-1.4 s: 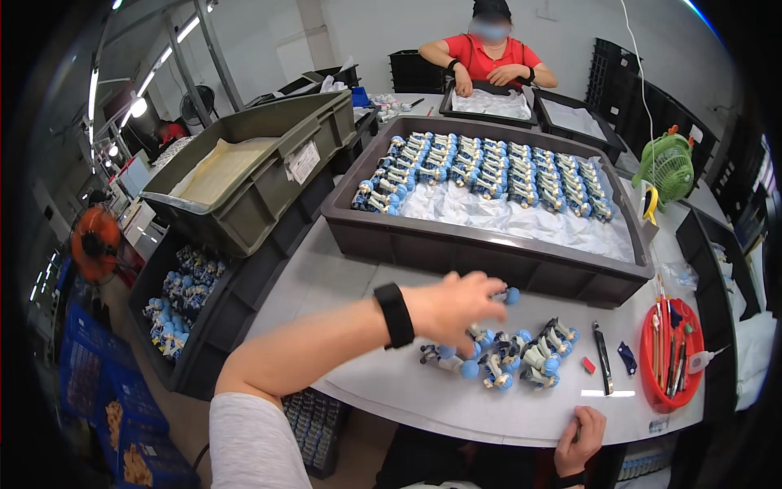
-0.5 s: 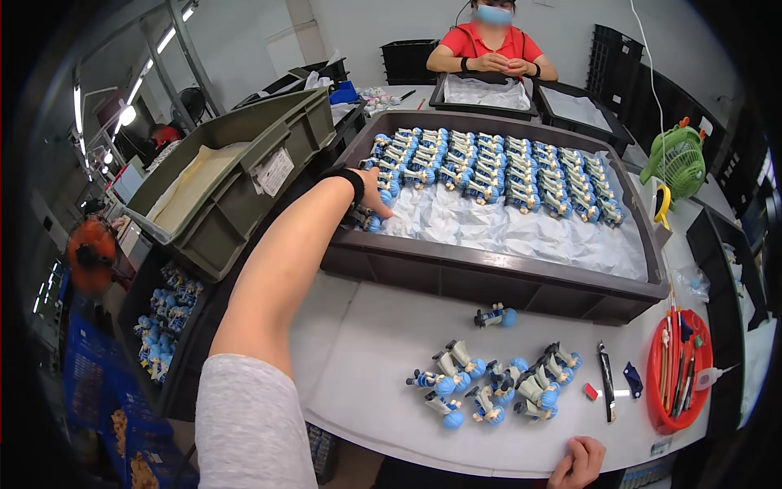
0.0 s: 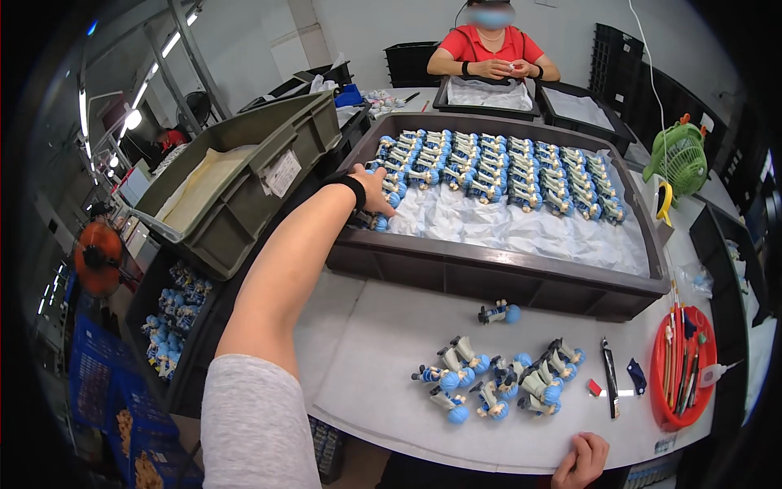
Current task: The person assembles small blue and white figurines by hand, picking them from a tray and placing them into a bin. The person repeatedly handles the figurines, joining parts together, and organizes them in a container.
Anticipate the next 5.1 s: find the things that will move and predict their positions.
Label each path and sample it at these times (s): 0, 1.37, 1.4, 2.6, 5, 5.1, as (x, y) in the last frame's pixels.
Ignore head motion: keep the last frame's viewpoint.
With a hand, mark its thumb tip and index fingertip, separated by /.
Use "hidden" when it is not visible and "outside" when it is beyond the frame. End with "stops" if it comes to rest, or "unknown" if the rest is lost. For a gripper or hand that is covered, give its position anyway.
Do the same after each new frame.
bunch of blue and white figurines: (387, 198) (387, 193) (385, 193) (492, 348) hidden hidden
small bunch of blue and white figurines: (371, 221) (371, 221) (371, 221) (371, 221) (504, 353) (509, 349)
left hand: (393, 218)/(379, 172) (382, 211)/(378, 182) (381, 214)/(378, 182) (466, 374)/(495, 363) (483, 386)/(520, 341) (490, 385)/(526, 328)

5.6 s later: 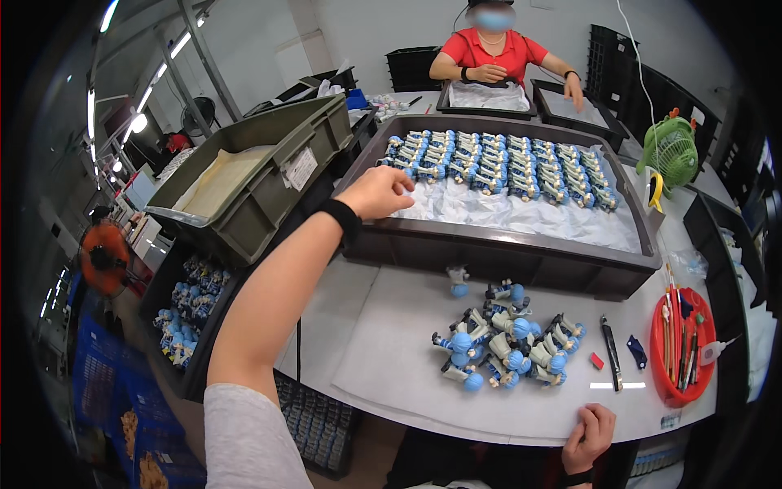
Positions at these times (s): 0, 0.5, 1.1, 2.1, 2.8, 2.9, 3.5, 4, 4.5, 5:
blue-haired figurine: hidden hidden hidden hidden (475, 300) (480, 332) (465, 352) stops
left hand: (410, 201)/(406, 192) (376, 220)/(384, 222) (373, 216)/(377, 219) (361, 215)/(362, 215) (468, 306)/(462, 288) (472, 338)/(468, 319) (465, 192)/(487, 167) (468, 193)/(502, 162) stops

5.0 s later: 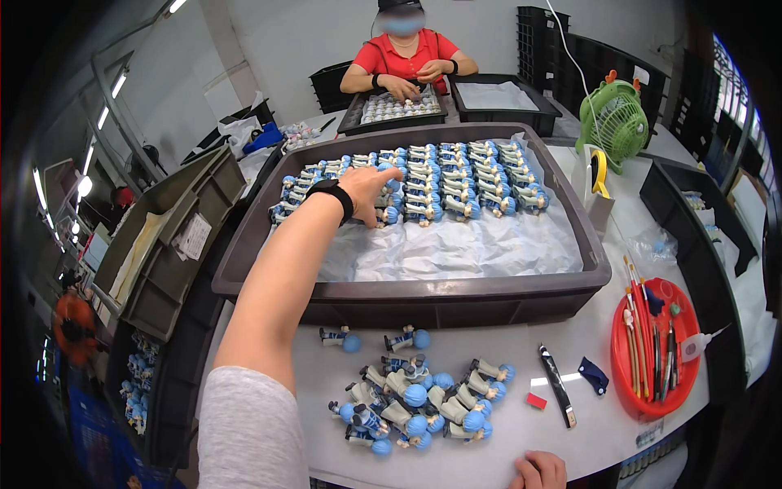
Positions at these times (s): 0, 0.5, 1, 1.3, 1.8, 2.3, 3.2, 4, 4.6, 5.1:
bunch of blue and white figurines: (389, 199) (362, 165) (318, 375) (322, 367) (322, 367) (322, 367) hidden hidden hidden hidden
bunch of blue and white figurines: (352, 202) (352, 202) (352, 202) (352, 202) (352, 202) (360, 208) (343, 389) hidden hidden hidden
blue-haired figurine: hidden hidden hidden hidden hidden hidden hidden (432, 483) (452, 481) (452, 478)
left hand: (369, 223)/(397, 181) (351, 203)/(374, 142) (312, 401)/(334, 355) (303, 365)/(331, 326) (335, 217)/(370, 181) (339, 228)/(369, 191) (343, 388)/(369, 350) (402, 464)/(445, 454) (429, 480)/(450, 456) (424, 469)/(443, 448)
right hand: (529, 469)/(525, 460) (531, 467)/(527, 457) (528, 468)/(526, 458) (528, 468)/(526, 458) (527, 470)/(525, 460) (525, 472)/(523, 461) (529, 458)/(526, 449) outside/(454, 483) outside/(485, 475) outside/(491, 480)

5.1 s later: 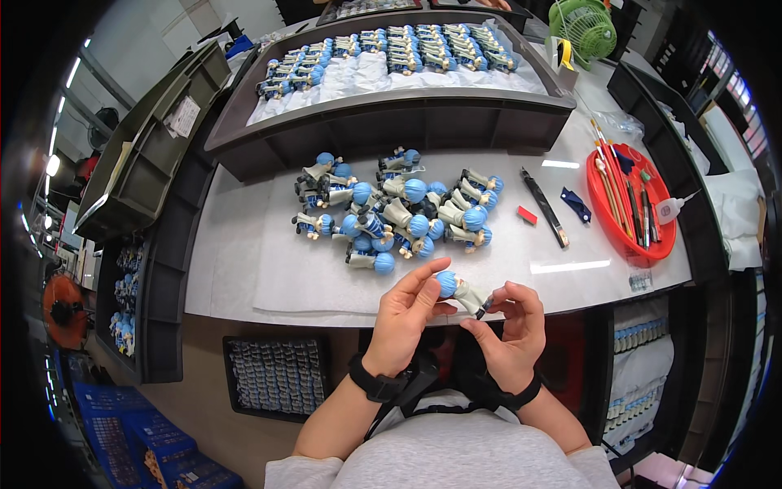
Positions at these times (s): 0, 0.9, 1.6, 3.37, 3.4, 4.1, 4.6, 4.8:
blue-haired figurine: (462, 292) (468, 311) (647, 389) hidden hidden hidden hidden hidden
blue-haired figurine: (464, 216) (464, 216) hidden (466, 224) (474, 236) (471, 287) (468, 279) (464, 277)
left hand: (432, 280)/(447, 261) (447, 324)/(463, 303) (470, 289)/(474, 267) (470, 282)/(483, 268) (468, 279)/(482, 265) (455, 265)/(462, 251) (449, 265)/(459, 245) (446, 264)/(458, 244)
right hand: (464, 326)/(502, 286) (475, 323)/(486, 294) (642, 392)/(650, 386) (483, 235)/(482, 209) (486, 243)/(487, 215) (486, 297)/(476, 279) (494, 286)/(479, 268) (485, 297)/(484, 267)

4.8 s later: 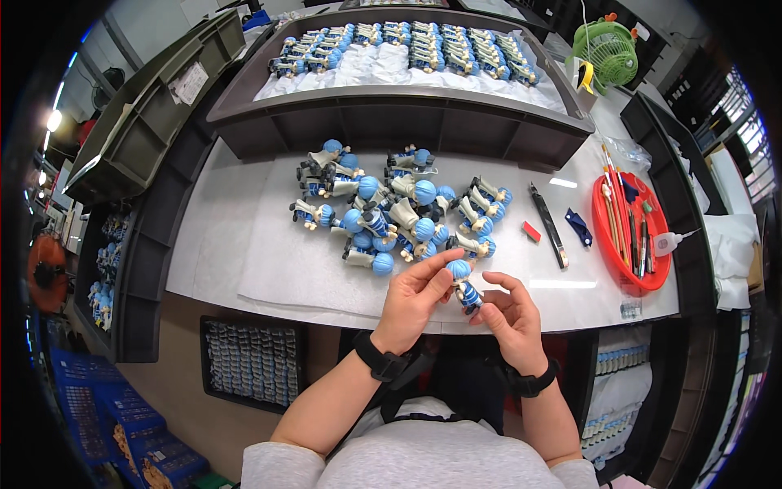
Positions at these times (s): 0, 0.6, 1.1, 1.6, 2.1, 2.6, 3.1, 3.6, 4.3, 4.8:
blue-haired figurine: (464, 286) (476, 286) (477, 291) (467, 292) (620, 336) (598, 425) hidden hidden hidden hidden
blue-haired figurine: (472, 244) (472, 244) (472, 244) (472, 244) (472, 244) (472, 244) (472, 244) (472, 244) (474, 283) (470, 291)
left hand: (448, 271)/(460, 252) (457, 274)/(468, 260) (460, 281)/(468, 265) (452, 297)/(452, 262) (409, 270)/(415, 246) (406, 268)/(415, 248) (442, 289)/(447, 269) (462, 296)/(470, 281) (450, 274)/(457, 255) (450, 270)/(463, 260)
right hand: (483, 309)/(484, 278) (476, 318)/(501, 275) (486, 325)/(493, 283) (471, 310)/(479, 285) (620, 342)/(626, 333) (598, 425)/(602, 426) (621, 409)/(629, 409) (498, 273)/(493, 239) (475, 304)/(482, 275) (470, 319)/(482, 275)

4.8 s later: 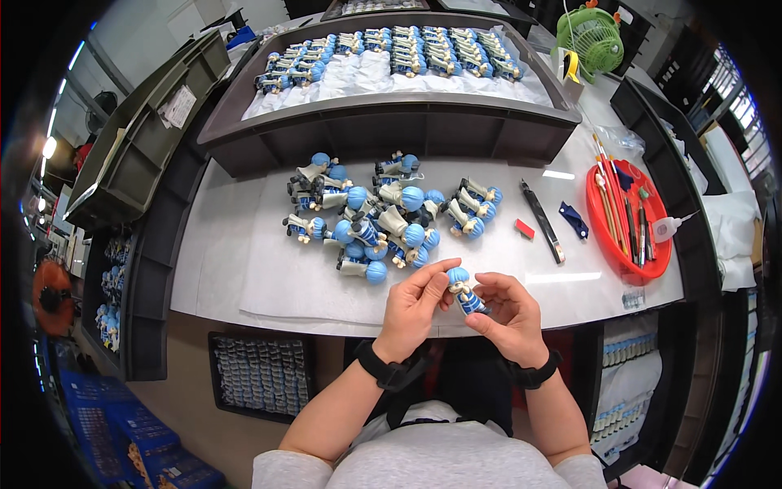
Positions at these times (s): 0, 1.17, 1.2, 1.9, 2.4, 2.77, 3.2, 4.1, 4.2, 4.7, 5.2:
blue-haired figurine: (466, 293) (470, 284) (470, 284) (464, 289) (627, 319) (626, 414) hidden hidden hidden hidden hidden
blue-haired figurine: (466, 221) (466, 221) (466, 221) (466, 221) (466, 221) (466, 221) (466, 221) (466, 221) (452, 211) (483, 273) (467, 306)
left hand: (444, 274)/(458, 262) (452, 286)/(459, 259) (451, 282)/(458, 258) (447, 292)/(440, 249) (418, 282)/(416, 245) (408, 278)/(412, 249) (400, 276)/(395, 245) (463, 299)/(471, 282) (465, 300)/(472, 284) (452, 282)/(456, 256) (444, 283)/(454, 270)
right hand: (467, 321)/(477, 277) (469, 319)/(488, 268) (469, 320)/(488, 268) (496, 294)/(483, 274) (622, 328)/(633, 316) (625, 414)/(630, 412) (614, 412)/(617, 409) (470, 230)/(466, 204) (457, 224)/(456, 199) (493, 285)/(497, 262) (491, 317)/(475, 301)

